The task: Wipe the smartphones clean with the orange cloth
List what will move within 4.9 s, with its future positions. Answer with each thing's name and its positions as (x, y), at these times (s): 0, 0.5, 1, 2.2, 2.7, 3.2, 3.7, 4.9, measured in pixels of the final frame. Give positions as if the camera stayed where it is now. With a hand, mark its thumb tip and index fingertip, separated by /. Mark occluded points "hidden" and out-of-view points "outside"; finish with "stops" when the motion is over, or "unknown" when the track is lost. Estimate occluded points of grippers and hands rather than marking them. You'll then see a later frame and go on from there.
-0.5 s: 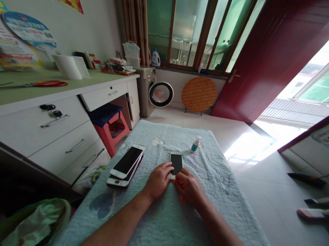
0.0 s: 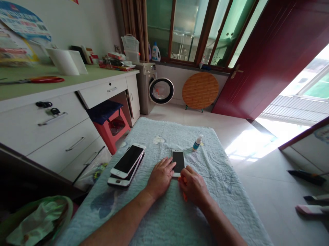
white smartphone: (178, 164) (179, 163) (178, 163) (178, 163) (179, 161) (175, 159) (172, 162) (177, 171)
orange cloth: (182, 187) (185, 187) (188, 187) (189, 185) (191, 184) (184, 192) (187, 183) (180, 172)
left hand: (172, 171)/(177, 163) (172, 171)/(177, 163) (173, 171)/(177, 163) (172, 171)/(176, 167) (179, 174)/(179, 167) (177, 171)/(176, 166) (168, 170)/(169, 158) (182, 190)/(174, 163)
right hand: (182, 178)/(182, 181) (176, 175)/(175, 179) (188, 177)/(187, 180) (186, 175)/(187, 176) (186, 171)/(190, 174) (177, 180)/(180, 182) (181, 171)/(185, 174) (182, 176)/(178, 177)

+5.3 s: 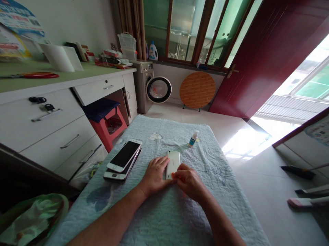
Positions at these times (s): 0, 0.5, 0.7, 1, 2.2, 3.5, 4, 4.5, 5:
orange cloth: (174, 176) (179, 160) (179, 160) (169, 167) hidden hidden hidden (179, 170) (178, 170)
right hand: (175, 176)/(173, 183) (178, 167)/(175, 159) (178, 165)/(174, 158) (174, 173)/(165, 172) (167, 175)/(163, 176) (166, 179)/(161, 180) (174, 168)/(169, 164) (181, 173)/(177, 177) (169, 182)/(160, 184)

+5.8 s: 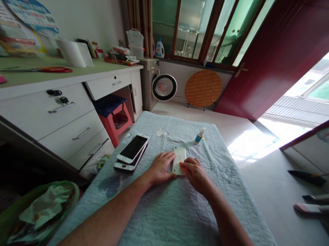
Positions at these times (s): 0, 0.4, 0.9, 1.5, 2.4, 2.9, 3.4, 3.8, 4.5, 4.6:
orange cloth: (182, 166) (179, 158) (178, 167) (179, 165) (183, 150) (181, 150) (178, 151) (181, 149) (179, 147) (178, 147)
right hand: (185, 169)/(179, 170) (182, 165)/(173, 161) (183, 171)/(174, 170) (183, 170)/(175, 170) (185, 151)/(179, 151) (176, 167)/(167, 172) (180, 151)/(176, 152) (182, 149)/(178, 150) (180, 148)/(176, 148) (180, 149)/(175, 148)

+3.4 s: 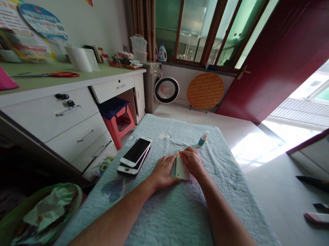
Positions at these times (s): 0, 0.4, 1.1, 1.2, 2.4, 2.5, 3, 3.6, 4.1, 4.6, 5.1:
left hand: (181, 182)/(180, 155) (182, 182)/(181, 158) (181, 183)/(182, 160) stops

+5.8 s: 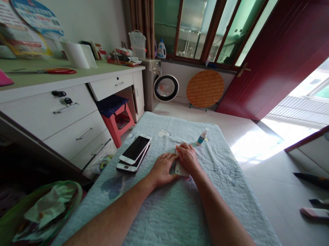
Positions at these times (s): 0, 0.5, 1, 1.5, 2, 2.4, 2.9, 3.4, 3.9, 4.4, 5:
right hand: (178, 151)/(175, 151) (178, 151)/(175, 151) (178, 151)/(175, 152) (180, 152)/(176, 152) (186, 149)/(182, 150) (181, 151)/(176, 149) (180, 151)/(175, 148) (185, 149)/(181, 149) (179, 150)/(176, 148) (178, 151)/(173, 149) (186, 150)/(181, 150)

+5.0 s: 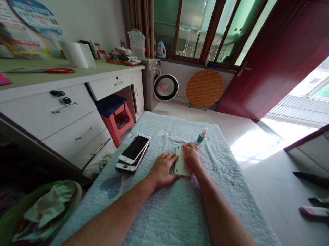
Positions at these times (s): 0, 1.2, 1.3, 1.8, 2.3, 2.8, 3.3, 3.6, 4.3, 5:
orange cloth: (184, 148) (188, 148) (188, 148) (188, 147) (188, 148) (189, 148) (190, 148) (191, 148) (189, 148) (178, 147)
right hand: (185, 150)/(181, 149) (188, 150)/(186, 151) (188, 150)/(186, 151) (189, 149)/(185, 151) (189, 150)/(187, 152) (190, 154)/(188, 156) (191, 151)/(188, 153) (191, 150)/(188, 152) (189, 149)/(186, 150) (177, 153)/(174, 153)

